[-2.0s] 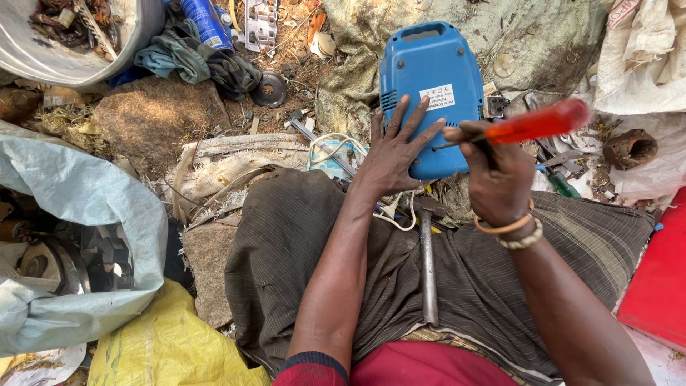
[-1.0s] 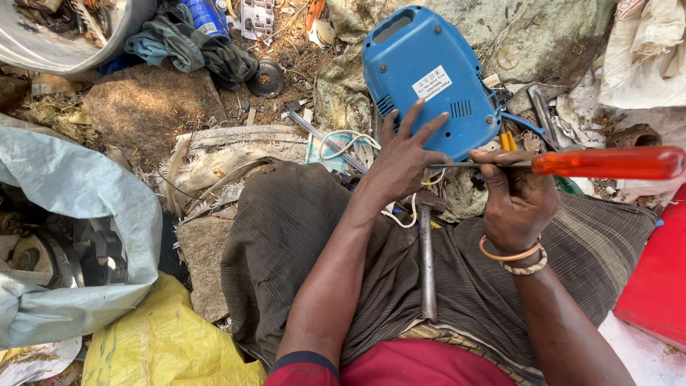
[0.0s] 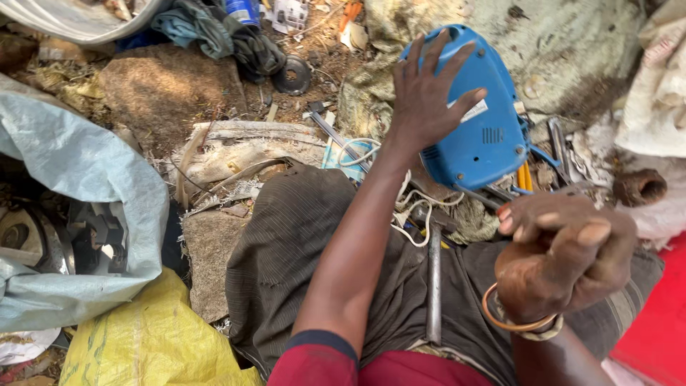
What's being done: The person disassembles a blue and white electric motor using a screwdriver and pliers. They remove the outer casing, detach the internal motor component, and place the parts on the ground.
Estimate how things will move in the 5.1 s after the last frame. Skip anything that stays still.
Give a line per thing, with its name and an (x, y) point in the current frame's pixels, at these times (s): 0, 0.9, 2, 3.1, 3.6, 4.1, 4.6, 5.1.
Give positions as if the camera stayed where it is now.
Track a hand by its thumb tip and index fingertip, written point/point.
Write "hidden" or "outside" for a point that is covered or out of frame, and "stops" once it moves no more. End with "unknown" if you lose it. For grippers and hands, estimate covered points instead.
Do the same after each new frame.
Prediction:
blue and white electric motor unit: (472, 113) (438, 129) (408, 100) (406, 90) stops
long red-handled screwdriver: (499, 211) (539, 214) (525, 206) (519, 201) (517, 192) (522, 195) (526, 194) (522, 187)
left hand: (479, 101)/(469, 56) (413, 109)/(369, 81) (364, 53)/(339, 60) (360, 41)/(352, 51) (356, 43)/(336, 47) (358, 42)/(335, 49) (354, 38)/(348, 52) (355, 40)/(341, 51)
right hand: (598, 229)/(552, 230) (613, 222)/(576, 208) (541, 218)/(551, 215) (558, 231)/(528, 199) (565, 226)/(549, 195) (532, 208)/(534, 192) (531, 219)/(540, 195) (522, 201)/(531, 175)

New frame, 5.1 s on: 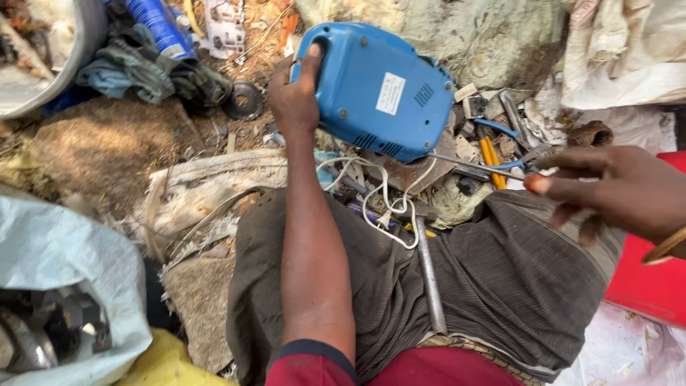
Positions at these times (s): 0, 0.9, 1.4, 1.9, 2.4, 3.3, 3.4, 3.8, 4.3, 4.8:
long red-handled screwdriver: (523, 179) (519, 171) (529, 162) (525, 149) (528, 140) (538, 139) (540, 140) (545, 149) (543, 140) (624, 178)
left hand: (313, 52)/(299, 63) (308, 47)/(292, 59) (297, 54)/(292, 62) (290, 59)/(294, 72) (290, 58)/(296, 73) (294, 56)/(295, 66) (295, 57)/(294, 63) (295, 56)/(298, 66) (296, 56)/(296, 64) (304, 61)/(308, 67)
right hand: (526, 195)/(529, 164) (547, 211)/(528, 168) (558, 189)/(569, 158) (486, 146)/(510, 127) (476, 144)/(491, 127) (469, 146)/(487, 131) (470, 137)/(486, 127) (471, 148)/(493, 128) (478, 137)/(492, 121) (558, 165)/(575, 155)

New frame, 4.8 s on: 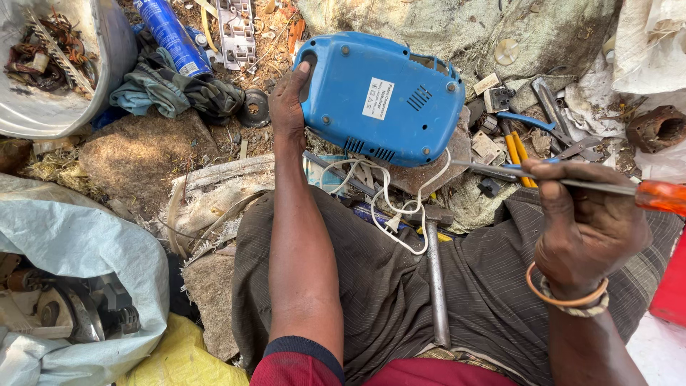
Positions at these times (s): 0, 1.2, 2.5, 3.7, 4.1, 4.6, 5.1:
blue and white electric motor unit: (382, 99) (436, 124) (438, 129) (445, 131) stops
long red-handled screwdriver: (627, 192) (504, 172) (384, 190) (396, 185) (426, 189) (364, 178) (389, 179)
left hand: (303, 69)/(311, 73) (373, 81)/(360, 94) (376, 74)/(369, 82) (379, 80)/(371, 90) (380, 77)/(372, 89) stops
right hand: (550, 174)/(569, 163) (445, 174)/(452, 167) (452, 205)/(453, 202) (480, 218)/(455, 221) (503, 217)/(481, 228) (429, 227)/(445, 249) (457, 187)/(448, 204)

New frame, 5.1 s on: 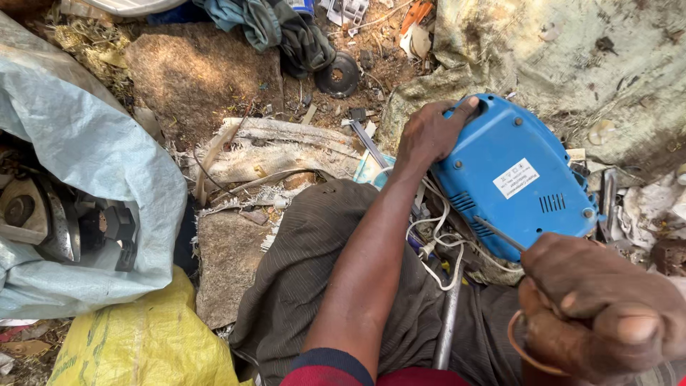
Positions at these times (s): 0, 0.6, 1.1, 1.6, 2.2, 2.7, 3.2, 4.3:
blue and white electric motor unit: (512, 176) (515, 176) (489, 143) (501, 148) (500, 146) stops
long red-handled screwdriver: (509, 240) (531, 255) (595, 271) (596, 290) (601, 278) (623, 280) (604, 276) (593, 267)
left hand: (475, 100)/(450, 107) (474, 101)/(449, 106) (465, 66)/(442, 67) (489, 82)/(454, 81) (478, 80)/(449, 86) (477, 83)/(450, 87) (479, 85)/(450, 87) (466, 85)/(440, 93)
right hand: (623, 301)/(566, 294) (682, 313)/(608, 291) outside/(670, 299) (650, 324)/(631, 321) (632, 305)/(628, 294) (639, 296)/(627, 269) (638, 321)/(626, 276) (634, 321)/(627, 281)

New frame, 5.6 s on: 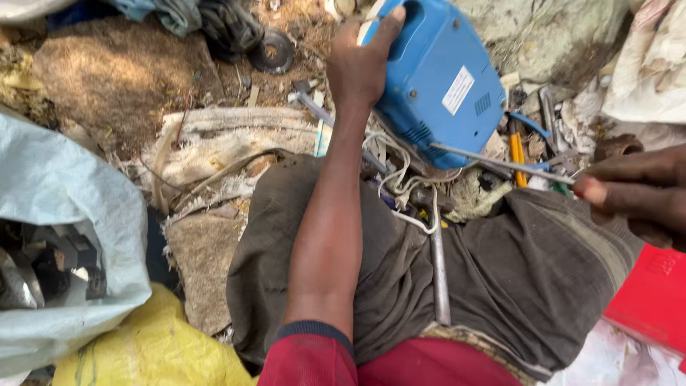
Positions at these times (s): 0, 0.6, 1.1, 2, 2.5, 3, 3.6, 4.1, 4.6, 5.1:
blue and white electric motor unit: (439, 84) (440, 82) (439, 80) (435, 79) (434, 80) (434, 80) (434, 79) (433, 79) (422, 94) (431, 103)
long red-handled screwdriver: (557, 178) (569, 168) (576, 166) (572, 179) (565, 174) (565, 175) (570, 172) (584, 160) (593, 152) (593, 152)
left hand: (401, 20)/(380, 26) (404, 15)/(379, 14) (396, 19)/(376, 21) (390, 16)/(372, 26) (384, 20)/(370, 26) (383, 19)/(369, 24) (383, 19)/(371, 22) (383, 18)/(366, 24) (351, 32)/(337, 28) (453, 63)/(430, 40)
right hand: (605, 195)/(595, 190) (604, 200)/(592, 169) (648, 191)/(635, 165) (514, 156)/(529, 154) (503, 156)/(528, 142) (506, 159)/(536, 138) (511, 155)/(543, 136) (620, 166)/(618, 164) (499, 152)/(491, 145) (459, 178)/(456, 181)

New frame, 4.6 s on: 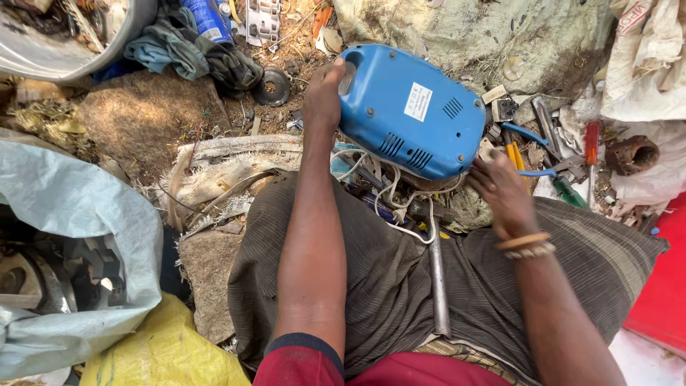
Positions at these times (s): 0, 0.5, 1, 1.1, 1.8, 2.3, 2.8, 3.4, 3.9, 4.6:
blue and white electric motor unit: (412, 113) (417, 119) (427, 113) (434, 110) (427, 114) (428, 109) (422, 112) (403, 140) (383, 161) (369, 147)
blue plastic casing half: hidden hidden hidden hidden hidden hidden (455, 64) (441, 81) (441, 81) (562, 50)
metal-handled hammer: (437, 270) (437, 270) (437, 270) (437, 270) (428, 258) (594, 272) (535, 195) (545, 234) (445, 267) (445, 267)
left hand: (339, 65)/(331, 63) (427, 81)/(409, 64) (443, 95)/(398, 51) (449, 94)/(406, 48) (445, 90)/(427, 59) (456, 77)/(432, 53) (470, 76)/(454, 42) (444, 149)/(424, 131) (391, 167)/(400, 124) (357, 144)/(340, 88)
right hand: (493, 162)/(489, 156) (454, 189)/(453, 193) (478, 178)/(487, 172) (485, 180)/(509, 170) (420, 237)/(417, 232) (555, 267)/(569, 249) (529, 195)/(536, 195) (512, 235)/(514, 228) (447, 232)/(461, 205) (620, 32)/(624, 20)

